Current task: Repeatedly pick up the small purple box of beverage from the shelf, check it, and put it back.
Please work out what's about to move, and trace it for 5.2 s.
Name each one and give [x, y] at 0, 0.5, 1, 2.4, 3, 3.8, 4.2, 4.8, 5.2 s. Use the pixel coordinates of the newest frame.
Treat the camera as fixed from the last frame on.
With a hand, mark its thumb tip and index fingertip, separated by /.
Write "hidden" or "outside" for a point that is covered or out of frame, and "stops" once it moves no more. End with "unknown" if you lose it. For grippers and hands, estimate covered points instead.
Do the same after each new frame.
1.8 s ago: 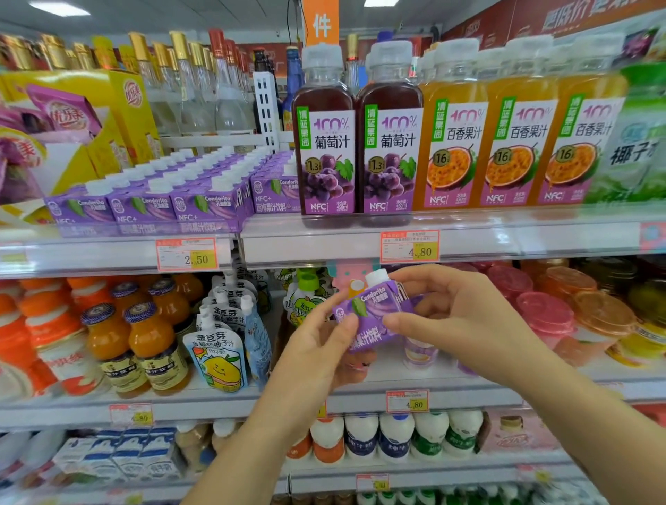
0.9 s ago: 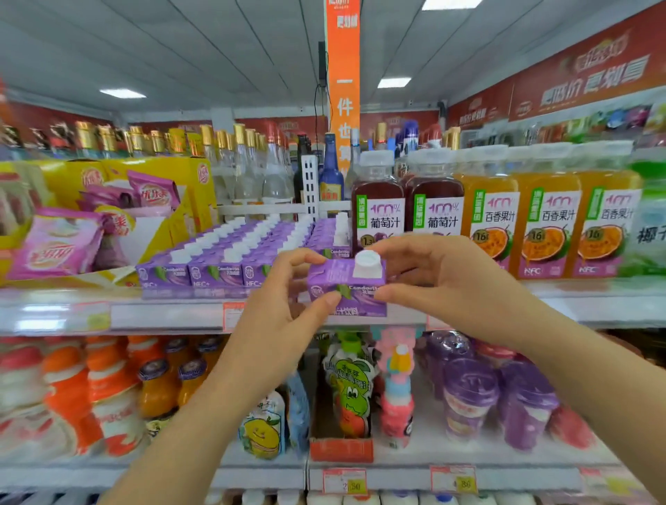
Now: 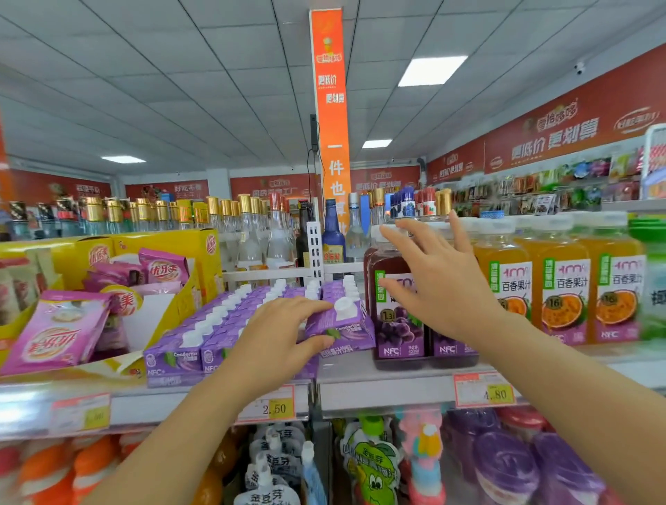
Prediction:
small purple juice carton with white cap: [341, 328] [345, 346] [345, 355] stops
small purple juice carton with white cap: hidden hidden [341, 316] [354, 379] outside outside outside outside outside
left hand: [337, 327]/[335, 290] [344, 341]/[344, 306] [345, 299]/[349, 292] [352, 398]/[340, 365] outside outside outside outside outside/[373, 499]
right hand: [380, 278]/[386, 229] [380, 277]/[382, 253] [381, 277]/[383, 249] [343, 403]/[339, 346] outside outside outside outside outside

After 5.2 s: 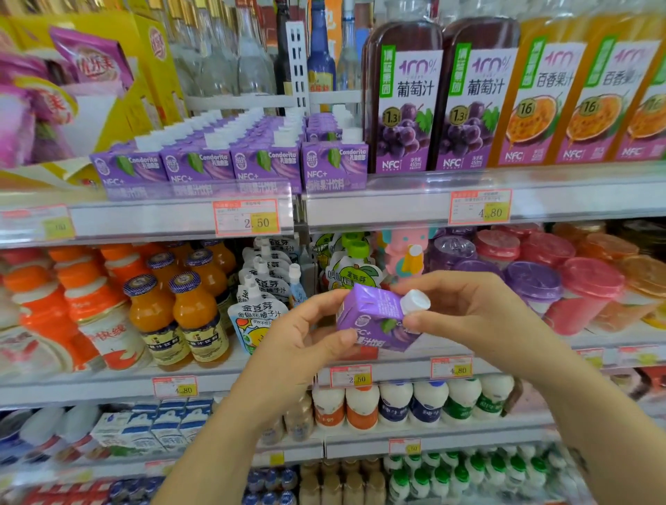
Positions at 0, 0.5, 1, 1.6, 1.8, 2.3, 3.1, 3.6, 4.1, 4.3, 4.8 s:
small purple juice carton with white cap: [379, 317] [305, 86] [331, 93] [336, 149] stops
small purple juice carton with white cap: hidden hidden hidden hidden hidden [331, 132] [330, 97] [375, 333] [393, 377] [388, 361] [385, 338]
left hand: [355, 335]/[358, 292] [295, 93]/outside [324, 87]/[327, 60] [331, 131]/[340, 130] [331, 109]/[339, 116] [353, 115]/[344, 123] [293, 85]/[313, 71] [368, 319]/[371, 292] [393, 380]/[386, 352] [393, 345]/[380, 321] [365, 335]/[364, 317]
right hand: [404, 324]/[389, 296] [308, 86]/[288, 36] [377, 35]/outside [373, 37]/outside [379, 61]/outside [381, 58]/outside [328, 123]/[320, 23] [377, 324]/[377, 300] [392, 381]/[393, 345] [393, 369]/[413, 340] [385, 331]/[370, 316]

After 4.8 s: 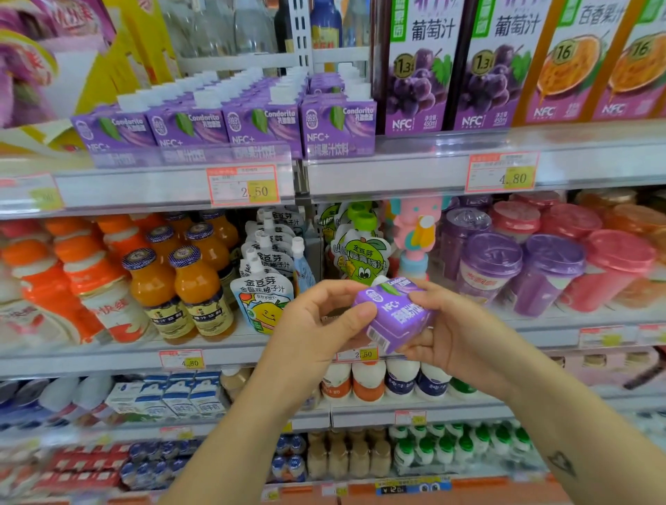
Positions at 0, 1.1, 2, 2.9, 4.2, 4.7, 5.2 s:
small purple juice carton with white cap: [392, 313] [378, 311] [296, 24] [334, 89] stops
small purple juice carton with white cap: hidden hidden hidden hidden outside [353, 150] [375, 327]
left hand: [371, 311]/[371, 292] [348, 305]/[364, 294] [296, 50]/outside [336, 85]/[343, 74] outside [320, 127]/[342, 117] [360, 297]/[373, 284]
right hand: [393, 306]/[377, 291] [398, 330]/[403, 300] outside [411, 2]/outside [411, 11]/outside [341, 166]/[359, 117] [385, 353]/[402, 314]

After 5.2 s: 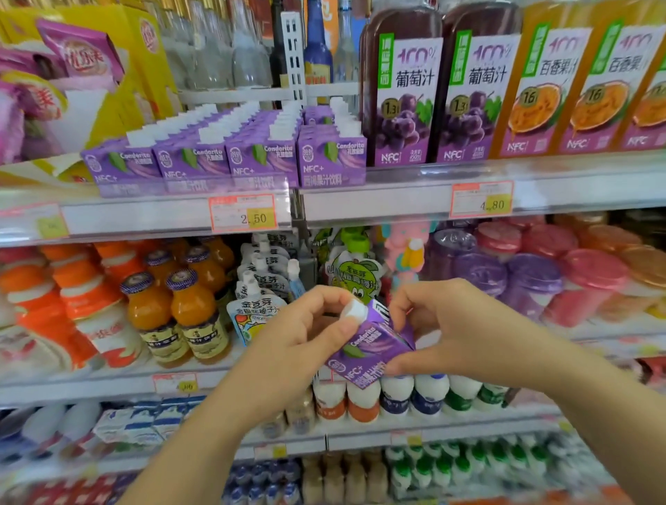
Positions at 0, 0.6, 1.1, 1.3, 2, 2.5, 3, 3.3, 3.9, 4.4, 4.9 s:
small purple juice carton with white cap: [369, 346] [370, 372] [374, 381] [364, 357] [371, 331] [372, 309] [371, 282] [338, 131] [318, 64] [326, 116] [326, 121]
left hand: [355, 318]/[367, 305] [354, 328]/[376, 331] [367, 334]/[381, 342] [359, 312]/[371, 313] [338, 329]/[347, 297] [348, 336]/[348, 290] [374, 286]/[369, 237] [347, 170]/[358, 112] [321, 64]/[316, 41] [327, 114]/[330, 106] [346, 89]/[345, 92]
right hand: [379, 371]/[395, 333] [370, 325]/[350, 316] [367, 319]/[354, 322] [367, 351]/[348, 311] [390, 308]/[376, 310] [405, 316]/[384, 290] [395, 269]/[384, 261] [371, 136]/[358, 112] [383, 26]/outside [381, 27]/outside [384, 8]/outside

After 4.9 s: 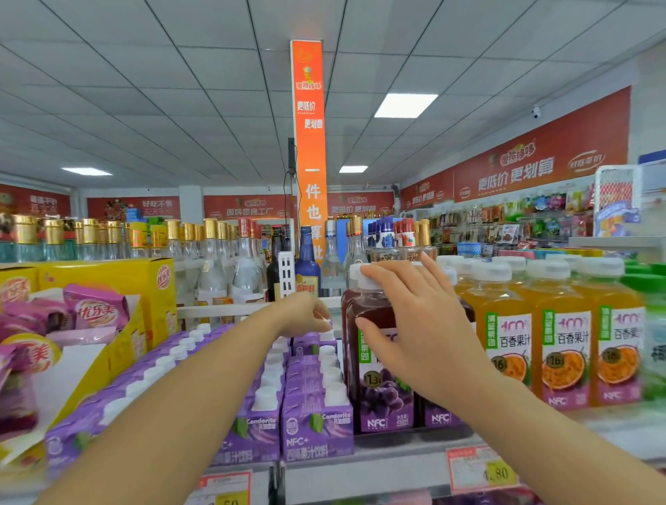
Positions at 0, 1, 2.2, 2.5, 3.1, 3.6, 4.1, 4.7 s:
small purple juice carton with white cap: [314, 343] [300, 320] outside outside outside outside outside outside
left hand: [332, 324]/[331, 321] [284, 310]/[288, 295] outside outside outside outside outside outside/[318, 503]
right hand: [360, 314]/[361, 271] [343, 342]/[347, 279] outside outside outside outside outside outside/[334, 482]

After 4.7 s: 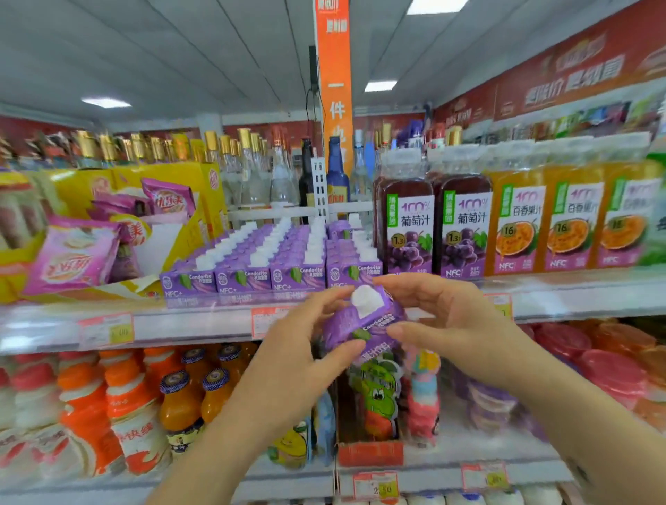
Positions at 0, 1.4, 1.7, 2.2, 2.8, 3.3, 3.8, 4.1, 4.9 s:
small purple juice carton with white cap: [363, 323] [342, 240] [346, 244] [346, 244] hidden hidden hidden hidden hidden
small purple juice carton with white cap: hidden hidden [347, 230] [348, 224] [333, 207] [357, 391] [379, 450] [373, 465] [380, 428]
left hand: [364, 336]/[361, 289] [350, 225]/[349, 228] [359, 214]/[356, 218] [356, 209]/[350, 218] [320, 174]/[326, 174] [341, 361]/[357, 344] [372, 431]/[380, 397] [365, 430]/[395, 425] [344, 415]/[346, 379]
right hand: [383, 330]/[371, 283] [394, 170]/[388, 151] [398, 167]/[388, 152] [398, 165]/[387, 154] [363, 215]/[367, 161] [363, 420]/[380, 382] [381, 482]/[401, 439] [387, 424]/[369, 412] [396, 420]/[381, 410]

